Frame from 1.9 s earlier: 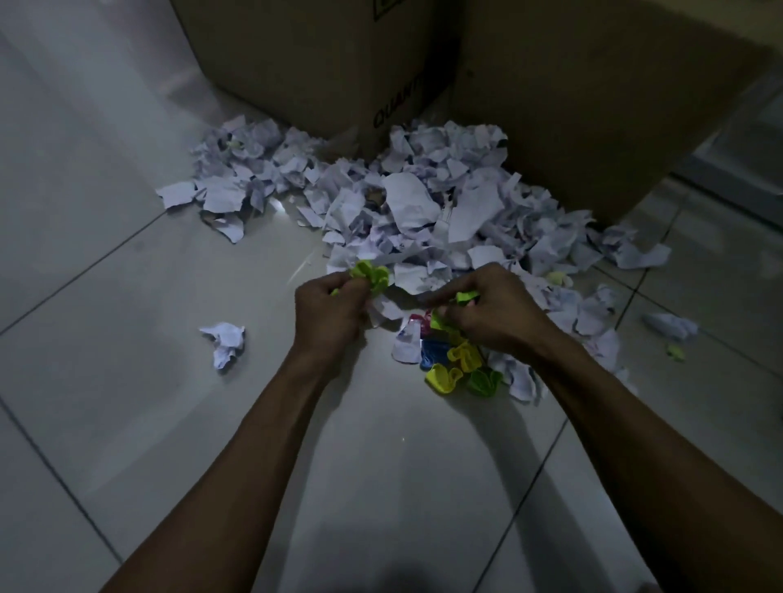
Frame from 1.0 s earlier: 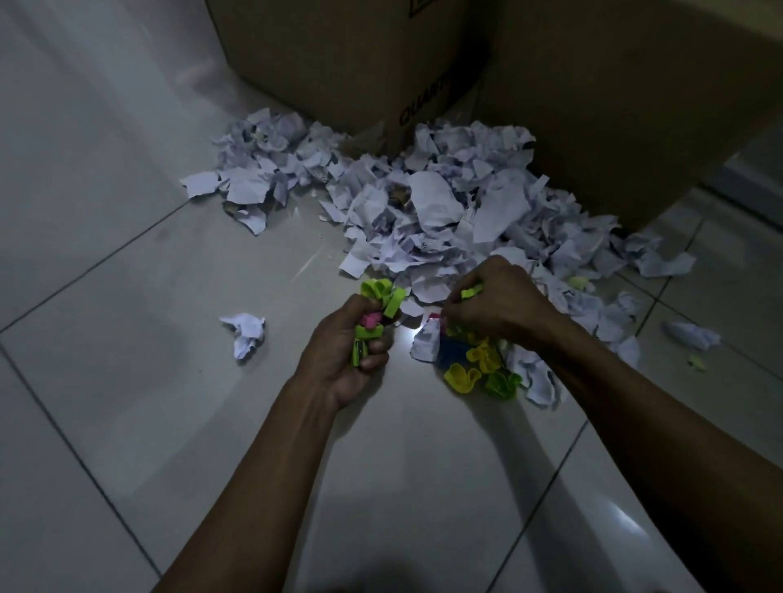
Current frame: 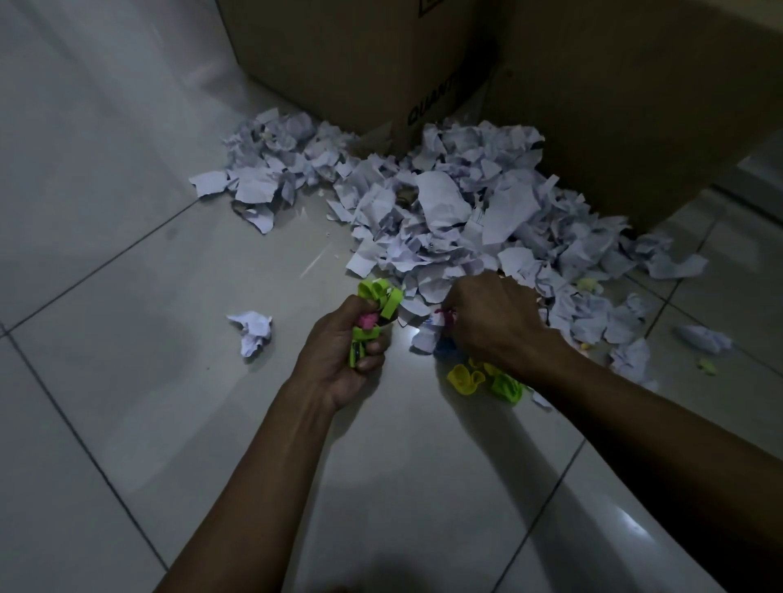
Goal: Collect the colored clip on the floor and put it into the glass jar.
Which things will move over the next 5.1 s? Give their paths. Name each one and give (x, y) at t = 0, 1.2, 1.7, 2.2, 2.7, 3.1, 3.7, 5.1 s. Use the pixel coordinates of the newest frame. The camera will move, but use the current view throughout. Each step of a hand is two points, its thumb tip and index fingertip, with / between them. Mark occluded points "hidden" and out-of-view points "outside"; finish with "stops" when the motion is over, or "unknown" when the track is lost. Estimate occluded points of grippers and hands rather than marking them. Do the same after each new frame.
bunch of lime green clips with one pink clip: (372, 318) (429, 230) (454, 203) (528, 10) hidden hidden hidden hidden
bunch of green, magenta and blue clips: hidden hidden (626, 235) (718, 28) hidden hidden hidden hidden
pink clip: (445, 317) (538, 303) (579, 232) outside hidden hidden hidden hidden
left hand: (379, 309)/(380, 310) (435, 226)/(430, 227) (462, 200)/(456, 200) outside/(549, 11) unknown
right hand: (448, 315)/(459, 313) (537, 290)/(553, 281) (568, 237)/(575, 234) outside unknown

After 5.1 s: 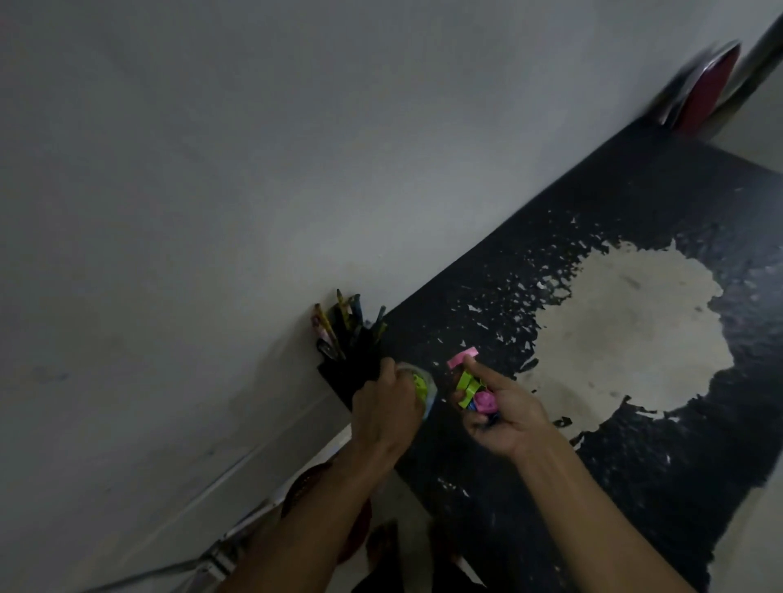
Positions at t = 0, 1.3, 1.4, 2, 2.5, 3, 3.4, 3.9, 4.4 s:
bunch of green, magenta and blue clips: (476, 395) (491, 398) (490, 396) (454, 377) (415, 364) (397, 385) (397, 382) (404, 377) (404, 377)
pink clip: (462, 357) (477, 359) (476, 358) (423, 376) (395, 388) hidden hidden hidden hidden
left hand: (421, 390)/(405, 377) (450, 366)/(429, 364) (453, 368)/(425, 367) (384, 368)/(389, 369) (365, 380)/(373, 391) (362, 386)/(371, 398) (367, 388)/(374, 400) (389, 393)/(386, 381) (412, 383)/(406, 382)
right hand: (457, 363)/(451, 370) (474, 366)/(469, 374) (474, 365)/(468, 373) (420, 382)/(423, 372) (392, 363)/(396, 354) (386, 379)/(388, 373) (384, 383)/(385, 367) (414, 391)/(411, 383) (415, 391)/(412, 383)

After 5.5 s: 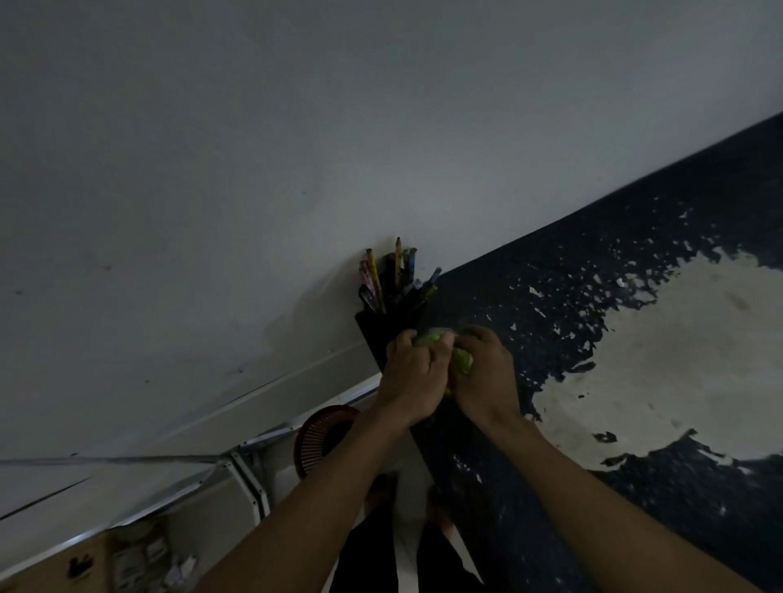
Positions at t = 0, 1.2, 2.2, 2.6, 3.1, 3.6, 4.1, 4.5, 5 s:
left hand: (447, 335)/(433, 339) (347, 376)/(357, 379) outside outside outside outside outside outside outside
right hand: (447, 354)/(443, 345) (407, 369)/(408, 340) outside outside outside outside outside outside outside

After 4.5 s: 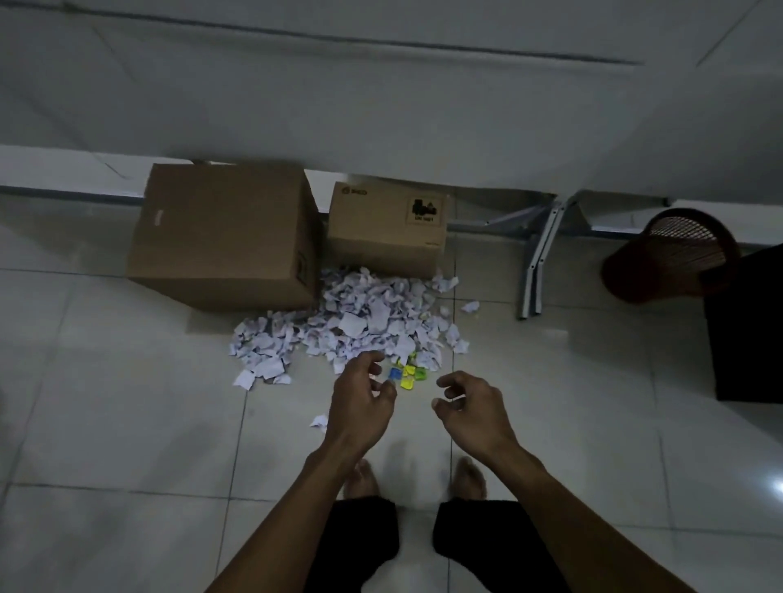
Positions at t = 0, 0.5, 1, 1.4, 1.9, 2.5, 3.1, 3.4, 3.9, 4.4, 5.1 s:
blue clip: (395, 373) (395, 373) (395, 373) (395, 373) (395, 373) (397, 372) (397, 357) (395, 360) (392, 365) (389, 371) (383, 362)
yellow clip: (407, 383) (407, 383) (407, 383) (407, 383) (407, 383) (407, 383) (407, 383) (407, 383) (404, 378) (392, 360) (384, 351)
yellow clip: hidden hidden hidden (400, 361) (400, 361) (406, 355) (440, 367) hidden hidden hidden hidden
left hand: (389, 378)/(384, 353) (397, 362)/(396, 347) (403, 354)/(398, 338) (384, 336)/(381, 327) (390, 350)/(388, 347) (394, 377)/(396, 368) (397, 363)/(395, 360) (410, 375)/(398, 375) (407, 381)/(394, 379) (393, 357)/(394, 370) (383, 350)/(388, 361)
right hand: (432, 399)/(435, 384) (415, 377)/(416, 371) (416, 361)/(412, 348) (422, 367)/(417, 356) (401, 362)/(409, 356) (404, 356)/(410, 357) (442, 362)/(434, 359) (423, 373)/(428, 374) (413, 378)/(423, 367) (425, 377)/(425, 376) (401, 380)/(407, 366)

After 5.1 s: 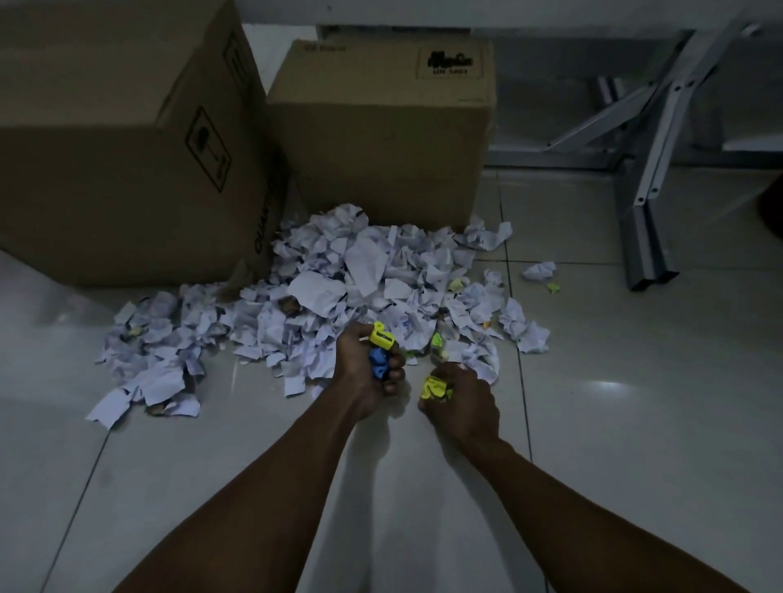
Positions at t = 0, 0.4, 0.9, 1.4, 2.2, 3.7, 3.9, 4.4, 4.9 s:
blue clip: (379, 362) (402, 294) outside hidden hidden hidden hidden hidden hidden
yellow clip: (380, 336) (397, 272) (579, 26) hidden hidden hidden hidden hidden hidden
yellow clip: (434, 389) (462, 320) (780, 95) hidden hidden hidden hidden hidden hidden
yellow clip: hidden (476, 346) outside hidden hidden hidden hidden hidden hidden
green clip: hidden (464, 346) outside hidden hidden hidden hidden hidden hidden
left hand: (379, 330)/(389, 352) (389, 268)/(410, 287) (551, 22)/(605, 42) unknown
right hand: (418, 402)/(430, 375) (468, 310)/(462, 328) outside/(768, 63) unknown

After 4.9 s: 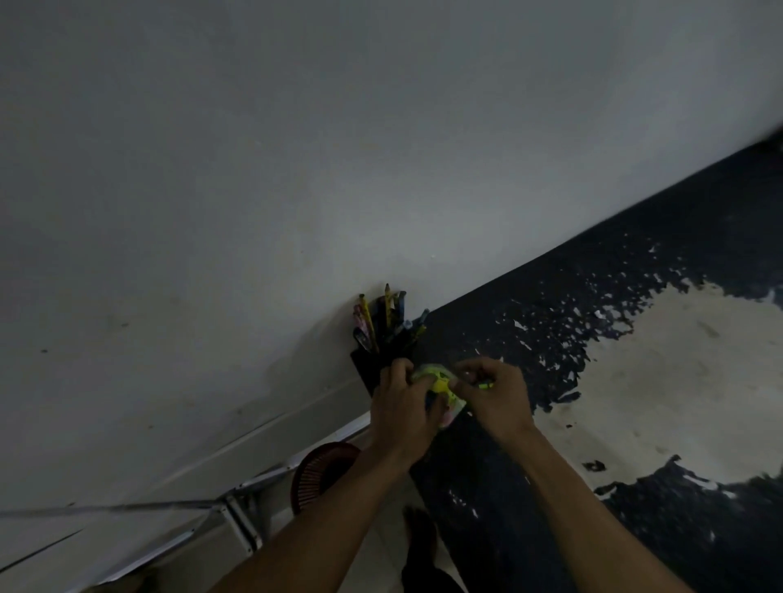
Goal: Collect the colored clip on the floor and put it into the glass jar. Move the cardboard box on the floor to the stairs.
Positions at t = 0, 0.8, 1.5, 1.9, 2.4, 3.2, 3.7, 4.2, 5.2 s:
yellow clip: (485, 385) (481, 391) (442, 382) (428, 389) hidden hidden hidden hidden hidden
left hand: (444, 389)/(434, 383) (430, 377)/(433, 365) (404, 379)/(410, 380) (394, 384)/(400, 383) (417, 374)/(414, 361) (421, 378)/(417, 364) (373, 395)/(376, 390) (150, 588)/(151, 554) outside
right hand: (451, 384)/(454, 372) (452, 393)/(453, 376) (434, 387)/(420, 359) (418, 389)/(406, 365) (433, 388)/(430, 348) (443, 386)/(439, 358) (413, 378)/(420, 349) (231, 531)/(234, 494) outside

